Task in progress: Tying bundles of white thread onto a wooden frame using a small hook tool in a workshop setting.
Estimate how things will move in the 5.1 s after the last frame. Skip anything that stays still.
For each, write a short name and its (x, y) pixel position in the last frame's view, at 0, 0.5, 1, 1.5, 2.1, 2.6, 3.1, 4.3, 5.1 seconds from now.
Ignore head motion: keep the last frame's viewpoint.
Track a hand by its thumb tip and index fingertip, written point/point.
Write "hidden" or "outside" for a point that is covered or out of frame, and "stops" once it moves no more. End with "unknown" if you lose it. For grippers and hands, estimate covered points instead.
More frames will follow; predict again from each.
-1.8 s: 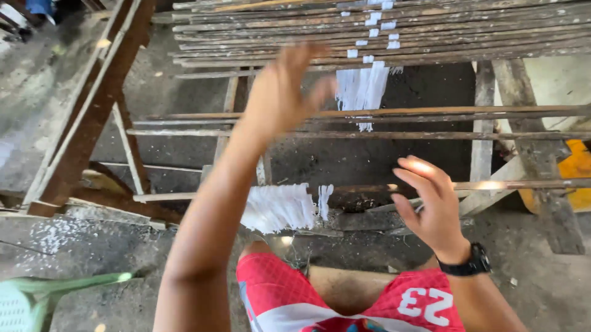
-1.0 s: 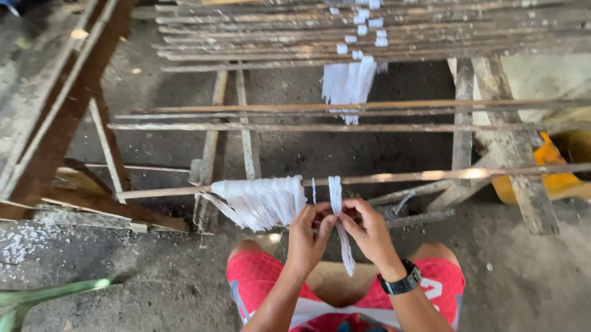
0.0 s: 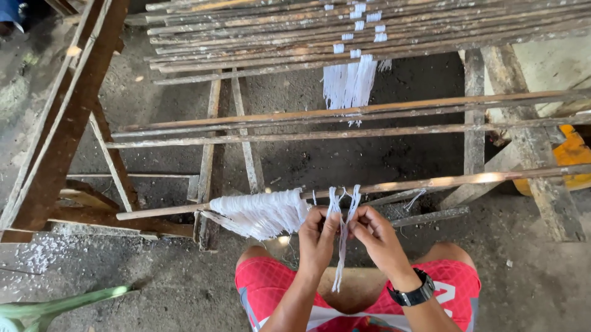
small bundle of white thread: (344, 221) (348, 220) (351, 217) (352, 219) (351, 219) (365, 218) (361, 224) (375, 220) (362, 223)
left hand: (335, 212)/(338, 220) (348, 235)/(341, 233) (340, 237)/(342, 237) (354, 226)/(348, 220) (342, 228)/(335, 233) (329, 254)/(328, 254) (364, 246)/(359, 245) (339, 226)/(334, 228) (356, 249)/(354, 250)
right hand: (353, 223)/(349, 224) (348, 243)/(350, 235) (349, 238)/(349, 231) (347, 237)/(347, 235) (337, 218)/(338, 212) (360, 222)/(356, 218) (364, 235)/(362, 230) (386, 242)/(382, 241) (367, 254)/(363, 237)

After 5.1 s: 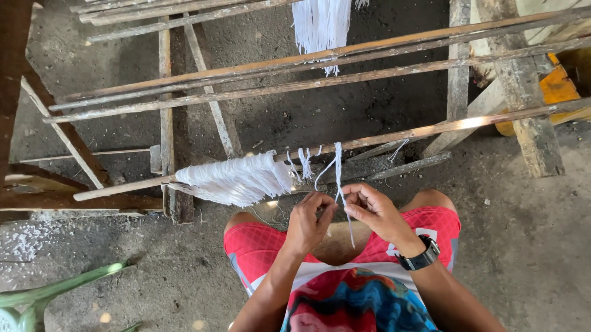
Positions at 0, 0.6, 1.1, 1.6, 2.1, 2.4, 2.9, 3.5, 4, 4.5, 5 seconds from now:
small bundle of white thread: (339, 179) (357, 174) (338, 177) (337, 175) (337, 172) (334, 172) (331, 168) (332, 164) (334, 176) (339, 163) (331, 183)
left hand: (335, 205)/(333, 207) (307, 199)/(303, 200) (337, 192)/(337, 199) (340, 200)/(336, 202) (337, 201)/(335, 200) (327, 197)/(330, 201) (331, 188)/(328, 190) (332, 182)/(330, 180) (315, 208)/(318, 207) (315, 194)/(323, 197) (337, 208)/(341, 210)
right hand: (346, 210)/(341, 193) (371, 196)/(370, 194) (343, 218)/(345, 211) (341, 187)/(337, 190) (340, 197)/(341, 193) (339, 198)/(336, 193) (328, 183)/(334, 185) (322, 178)/(329, 185) (331, 187)/(331, 187) (358, 185)/(358, 179) (336, 167)/(332, 162)

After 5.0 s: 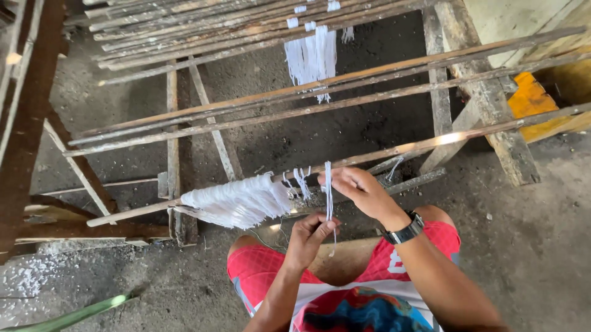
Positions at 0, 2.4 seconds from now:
small bundle of white thread: (329, 198) (320, 187)
left hand: (335, 222)/(339, 224) (317, 217)/(322, 214)
right hand: (331, 182)/(328, 178) (383, 175)/(373, 176)

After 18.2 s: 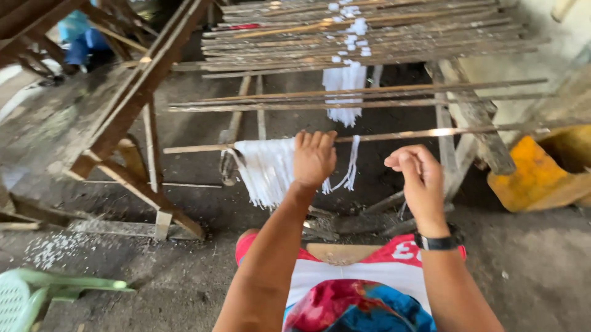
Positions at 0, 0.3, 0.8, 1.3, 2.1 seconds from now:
small bundle of white thread: (353, 164) (353, 164) (356, 177) (371, 176) (374, 183)
left hand: (333, 150)/(334, 134) (332, 151)/(335, 137) (348, 186)/(346, 178) (346, 180)/(348, 183) (352, 188)/(351, 186)
right hand: (402, 156)/(394, 157) (360, 166)/(361, 152) (356, 173)/(352, 169) (374, 171)/(371, 166) (376, 178)/(375, 176)

